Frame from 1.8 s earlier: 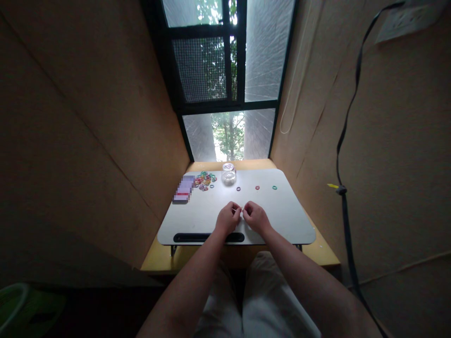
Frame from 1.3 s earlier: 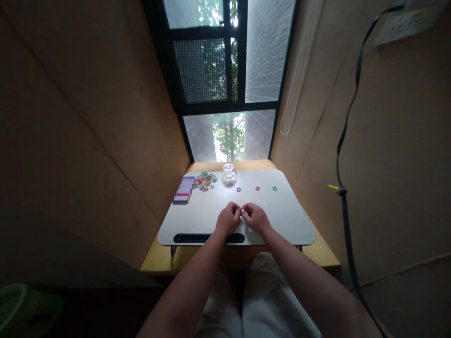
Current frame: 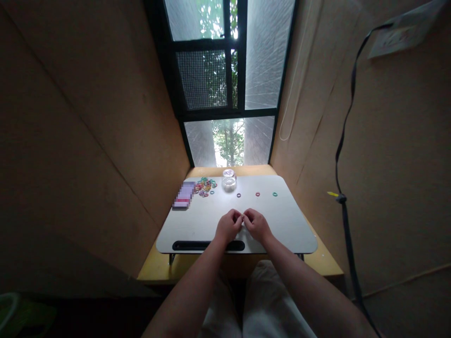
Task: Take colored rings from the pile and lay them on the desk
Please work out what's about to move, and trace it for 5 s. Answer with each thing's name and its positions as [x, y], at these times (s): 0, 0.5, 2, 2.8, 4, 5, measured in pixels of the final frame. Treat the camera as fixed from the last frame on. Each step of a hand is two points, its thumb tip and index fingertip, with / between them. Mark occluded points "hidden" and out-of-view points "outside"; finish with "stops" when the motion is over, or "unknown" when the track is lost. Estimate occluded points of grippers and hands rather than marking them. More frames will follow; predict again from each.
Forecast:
small yellow-orange ring: [243, 216] [244, 216] [244, 216] [243, 216] [241, 216] [235, 210]
left hand: [242, 217]/[241, 219] [241, 217]/[240, 219] [242, 217]/[242, 218] [241, 217]/[242, 217] [240, 216]/[240, 217] [234, 211]/[235, 213]

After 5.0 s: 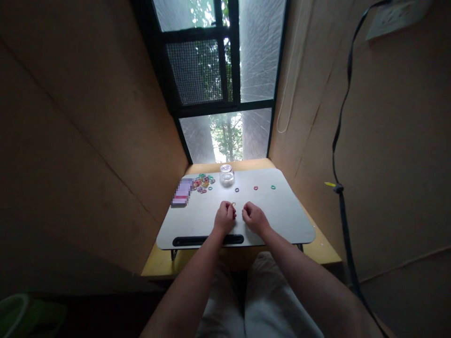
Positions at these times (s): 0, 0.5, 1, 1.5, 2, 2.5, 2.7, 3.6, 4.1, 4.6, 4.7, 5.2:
small yellow-orange ring: [233, 205] [240, 209] [241, 210] stops
left hand: [232, 206]/[233, 207] [238, 209]/[238, 210] [236, 210]/[239, 211] [237, 214]/[240, 213] [236, 213]/[240, 211] [238, 210]/[240, 210] [240, 210]/[242, 210] [239, 211]/[241, 210] [239, 212]/[242, 212] [240, 212]/[242, 212] [240, 212]/[242, 212] [242, 217]/[244, 215]

